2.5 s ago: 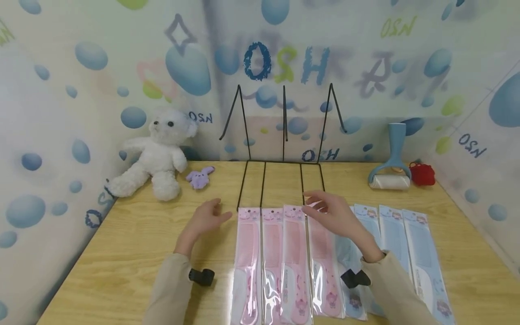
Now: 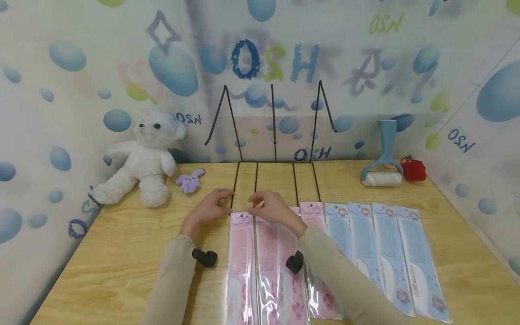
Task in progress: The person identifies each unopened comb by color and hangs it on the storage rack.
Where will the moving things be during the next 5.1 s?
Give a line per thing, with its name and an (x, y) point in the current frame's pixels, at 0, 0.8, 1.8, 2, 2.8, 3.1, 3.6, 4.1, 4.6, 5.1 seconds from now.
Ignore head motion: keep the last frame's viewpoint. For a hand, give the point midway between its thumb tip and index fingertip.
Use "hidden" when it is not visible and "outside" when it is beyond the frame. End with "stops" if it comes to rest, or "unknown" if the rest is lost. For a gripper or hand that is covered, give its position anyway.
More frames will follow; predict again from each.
pink comb in plastic packet: (241, 270) (241, 269) (235, 261) (232, 256) (235, 216) (240, 203) (241, 198) (229, 199) (222, 185) (221, 182)
right hand: (244, 207) (245, 220) (233, 205) (232, 199) (241, 183) (245, 171) (244, 163) (232, 159) (217, 149) (212, 145)

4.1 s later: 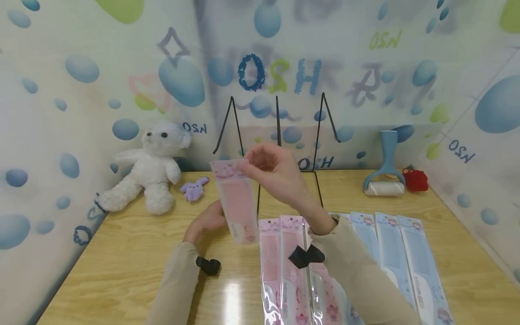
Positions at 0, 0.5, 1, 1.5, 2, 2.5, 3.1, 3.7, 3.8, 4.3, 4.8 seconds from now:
pink comb in plastic packet: (237, 203) (229, 190) (229, 187) (231, 183) (232, 168) (231, 166) (233, 154) (232, 151) (233, 150) (226, 148) (229, 150)
right hand: (239, 165) (225, 155) (220, 151) (222, 146) (226, 134) (228, 129) (230, 120) (231, 116) (231, 115) (233, 116) (239, 135)

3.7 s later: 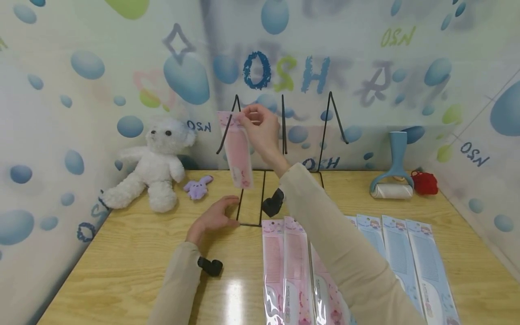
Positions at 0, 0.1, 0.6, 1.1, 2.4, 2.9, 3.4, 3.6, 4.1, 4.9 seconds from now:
pink comb in plastic packet: (274, 277) (274, 277) (274, 277) (274, 277) (274, 277) (274, 277) (274, 277) (274, 277) (274, 276) (266, 267)
right hand: (236, 114) (236, 114) (238, 115) (243, 135) (275, 197) (272, 206) (267, 214) (269, 217) (272, 223) (258, 211)

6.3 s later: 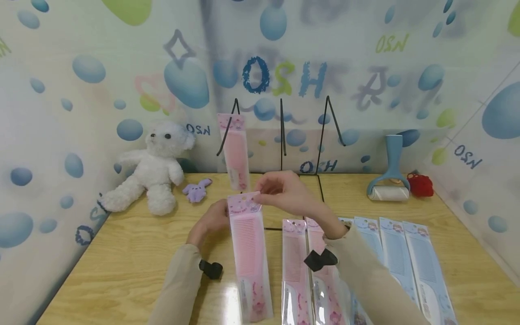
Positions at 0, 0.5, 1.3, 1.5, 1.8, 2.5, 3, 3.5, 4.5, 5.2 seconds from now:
pink comb in plastic packet: (250, 255) (258, 232) (244, 221) (238, 212) (236, 200) (230, 191) (235, 187) (238, 176) (238, 164) (236, 160)
right hand: (252, 197) (265, 188) (243, 181) (239, 176) (239, 167) (227, 152) (223, 148) (227, 139) (234, 126) (235, 121)

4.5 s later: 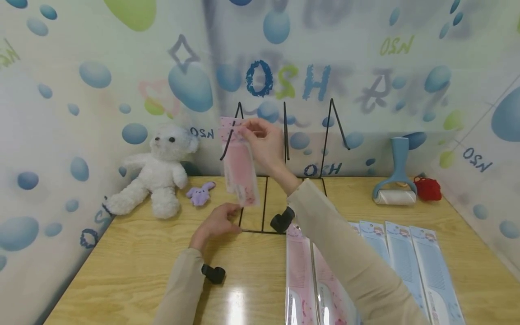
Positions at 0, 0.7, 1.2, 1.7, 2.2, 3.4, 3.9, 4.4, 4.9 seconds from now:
right hand: (237, 129) (238, 124) (240, 126) (243, 151) (266, 178) (300, 212) (302, 218) (301, 224) (301, 231)

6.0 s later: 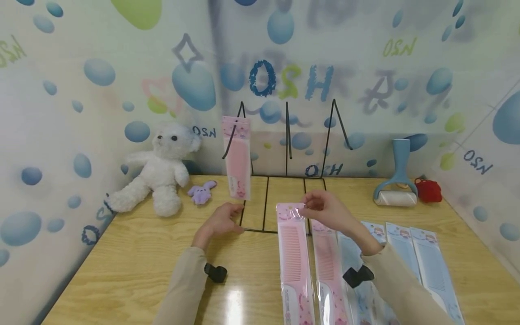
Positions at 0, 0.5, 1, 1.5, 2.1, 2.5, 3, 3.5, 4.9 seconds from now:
pink comb in plastic packet: (295, 265) (294, 261) (289, 245) (285, 209) (291, 194) (291, 194) (290, 183) (282, 175) (280, 153)
right hand: (297, 209) (297, 202) (297, 197) (298, 183) (301, 160) (300, 158) (297, 151) (296, 140) (294, 118)

